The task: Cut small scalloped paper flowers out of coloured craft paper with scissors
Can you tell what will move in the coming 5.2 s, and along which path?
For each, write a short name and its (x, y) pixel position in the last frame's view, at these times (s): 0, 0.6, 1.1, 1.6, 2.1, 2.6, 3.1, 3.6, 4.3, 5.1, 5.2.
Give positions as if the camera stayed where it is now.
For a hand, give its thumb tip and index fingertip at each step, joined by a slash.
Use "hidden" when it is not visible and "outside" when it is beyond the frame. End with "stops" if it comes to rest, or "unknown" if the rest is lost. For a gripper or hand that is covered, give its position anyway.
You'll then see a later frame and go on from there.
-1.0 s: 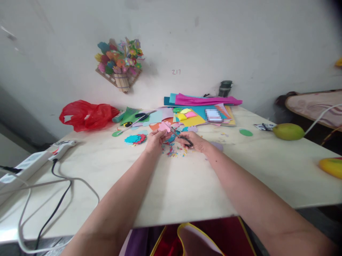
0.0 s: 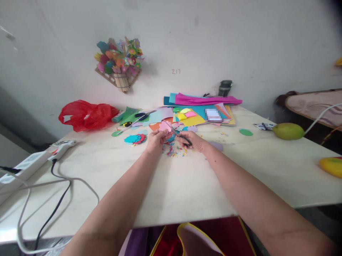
pink scalloped paper flower: (165, 127) (165, 127) (165, 127) (166, 130) (168, 132) (170, 132) (171, 131) (172, 130) (176, 138) (173, 139) (173, 139)
black-handled scissors: (180, 135) (179, 135) (179, 135) (180, 136) (181, 136) (181, 135) (180, 135) (180, 134) (184, 128) (181, 130) (181, 131)
left hand: (168, 130)/(165, 131) (168, 130)/(165, 132) (168, 132)/(167, 130) (167, 130)/(165, 130) (169, 131)/(165, 133) (171, 132)/(166, 135) (171, 132)/(167, 135) (170, 132)/(167, 134) (175, 138)/(170, 139) (174, 136)/(171, 137) (173, 135)/(170, 136)
right hand: (174, 141)/(178, 141) (175, 142)/(177, 140) (175, 142)/(177, 140) (177, 143)/(177, 141) (177, 141)/(178, 140) (176, 140)/(177, 139) (175, 142)/(178, 139) (175, 142)/(177, 138) (179, 134)/(182, 129) (177, 138)/(179, 132) (177, 138)/(178, 134)

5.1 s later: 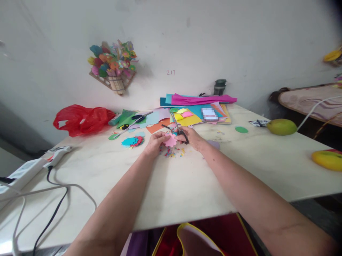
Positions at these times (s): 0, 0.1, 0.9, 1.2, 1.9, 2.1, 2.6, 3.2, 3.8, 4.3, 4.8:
pink scalloped paper flower: (170, 140) (170, 139) (167, 136) (167, 136) (166, 135) (166, 135) (166, 134) (165, 134) (165, 133) (169, 138) (172, 142)
left hand: (171, 136)/(168, 138) (170, 136)/(167, 137) (167, 132)/(163, 137) (166, 131)/(162, 136) (166, 131)/(162, 135) (166, 131)/(161, 135) (166, 131)/(161, 135) (165, 130)/(161, 134) (165, 130)/(161, 134) (169, 134)/(167, 137) (173, 138)/(170, 139)
right hand: (174, 139)/(176, 133) (174, 139)/(175, 135) (172, 143)/(176, 142) (172, 144)/(174, 142) (171, 145)/(173, 142) (171, 145)/(173, 142) (170, 144)/(173, 142) (169, 144)/(173, 142) (168, 144)/(172, 142) (174, 140)/(174, 132) (175, 138)/(176, 131)

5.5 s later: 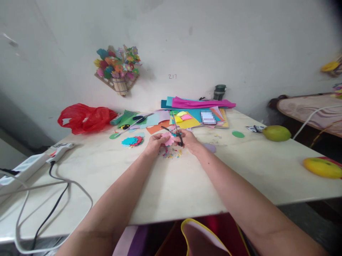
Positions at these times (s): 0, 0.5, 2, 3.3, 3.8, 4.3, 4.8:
left hand: (170, 137)/(168, 139) (168, 133)/(167, 136) (167, 134)/(166, 134) (170, 138)/(169, 141) (170, 136)/(169, 141) (167, 131)/(169, 131) (170, 136)/(169, 137)
right hand: (171, 138)/(174, 133) (170, 138)/(173, 142) (168, 143)/(172, 143) (174, 138)/(176, 133) stops

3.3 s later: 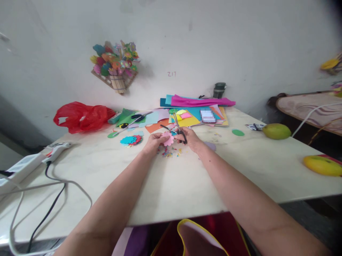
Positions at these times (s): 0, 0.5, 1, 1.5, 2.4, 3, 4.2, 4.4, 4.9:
pink scalloped paper flower: (168, 139) (168, 138) (167, 137) (169, 133) (163, 130) stops
left hand: (170, 137)/(168, 140) (170, 135)/(168, 140) (166, 130)/(169, 129) (169, 135)/(168, 135) (166, 131)/(164, 133) (166, 132)/(162, 134) (165, 132)/(162, 133) stops
right hand: (173, 137)/(175, 132) (172, 138)/(174, 132) (171, 138)/(174, 132) (172, 136)/(174, 131) (172, 138)/(176, 141) (172, 139)/(175, 142) (171, 141)/(176, 142) stops

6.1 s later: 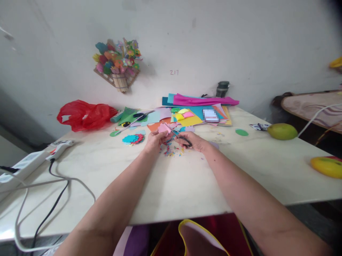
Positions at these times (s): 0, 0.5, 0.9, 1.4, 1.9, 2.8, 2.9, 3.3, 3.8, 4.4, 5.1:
pink scalloped paper flower: (164, 129) (165, 129) (165, 129) (164, 129) (165, 130) (167, 133) stops

